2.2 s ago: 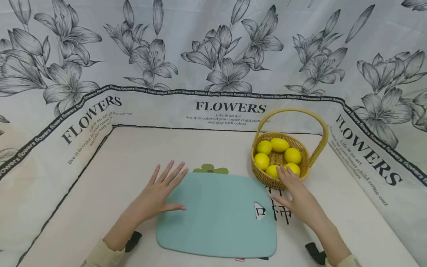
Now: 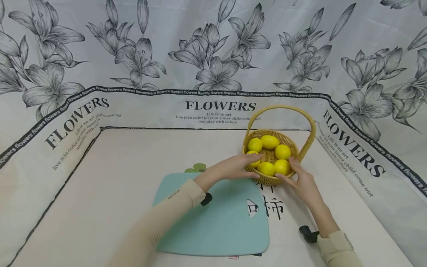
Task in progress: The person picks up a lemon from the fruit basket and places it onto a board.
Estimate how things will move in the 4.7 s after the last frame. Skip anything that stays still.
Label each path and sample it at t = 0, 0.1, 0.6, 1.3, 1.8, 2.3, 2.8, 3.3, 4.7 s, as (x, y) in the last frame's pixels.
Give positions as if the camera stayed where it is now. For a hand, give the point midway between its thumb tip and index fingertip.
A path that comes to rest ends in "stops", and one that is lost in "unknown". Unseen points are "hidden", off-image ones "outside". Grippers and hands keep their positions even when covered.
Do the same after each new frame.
yellow lemon: (266, 169) (266, 169) (266, 169) (270, 169) (270, 169) (269, 169) (269, 169) (266, 167) (241, 157)
left hand: (268, 166) (271, 166) (282, 166) (280, 169) (280, 169) (275, 170) (277, 171) (276, 164) (250, 154)

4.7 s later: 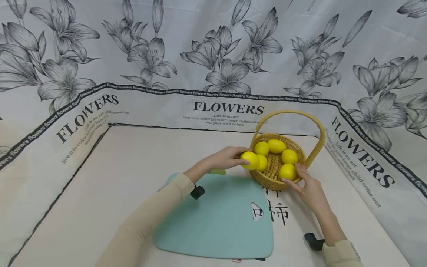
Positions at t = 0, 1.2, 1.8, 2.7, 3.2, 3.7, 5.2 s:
yellow lemon: (250, 160) (218, 175) (208, 181) (201, 181) stops
left hand: (258, 157) (227, 171) (217, 177) (211, 178) (210, 181) (212, 179) (250, 162)

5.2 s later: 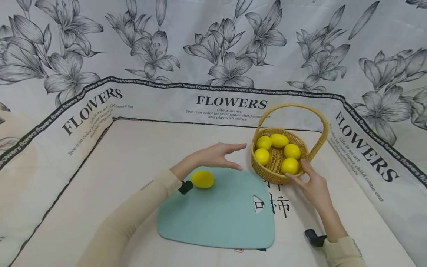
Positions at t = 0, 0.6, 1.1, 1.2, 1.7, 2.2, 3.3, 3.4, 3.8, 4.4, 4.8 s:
left hand: (252, 156) (275, 153) (277, 154) (277, 155) (273, 161) (272, 160) (277, 156) (277, 155) (278, 156) (278, 155) (273, 153)

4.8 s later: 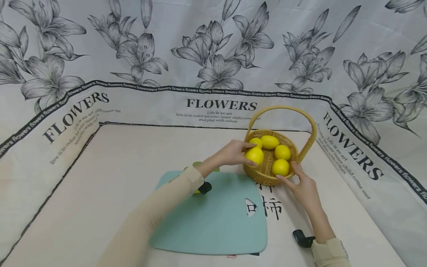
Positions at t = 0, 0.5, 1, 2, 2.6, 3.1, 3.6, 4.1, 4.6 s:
yellow lemon: (254, 156) (245, 159) (231, 165) (216, 182) stops
left hand: (263, 155) (254, 157) (241, 163) (228, 180) (227, 181) (228, 179) (236, 173) (247, 167) (264, 161)

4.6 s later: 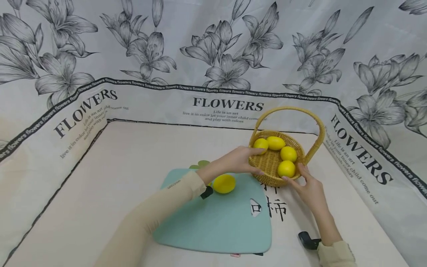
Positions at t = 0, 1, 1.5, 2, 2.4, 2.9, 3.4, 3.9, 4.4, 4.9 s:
yellow lemon: (286, 169) (286, 169) (286, 169) (286, 169) (288, 168) (287, 168) (287, 168) (287, 166) (287, 162) (285, 157)
left hand: (271, 162) (287, 160) (292, 161) (296, 164) (297, 166) (296, 166) (294, 165) (295, 164) (294, 160) (294, 155)

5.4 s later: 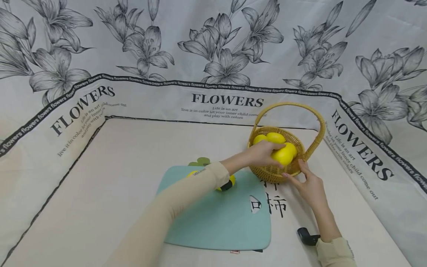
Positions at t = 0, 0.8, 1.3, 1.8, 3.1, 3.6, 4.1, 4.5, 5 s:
yellow lemon: (282, 156) (269, 171) (257, 177) (251, 181) (248, 183) stops
left hand: (290, 156) (278, 170) (265, 176) (261, 180) (257, 182) (262, 182) (265, 180) (270, 174) (278, 161)

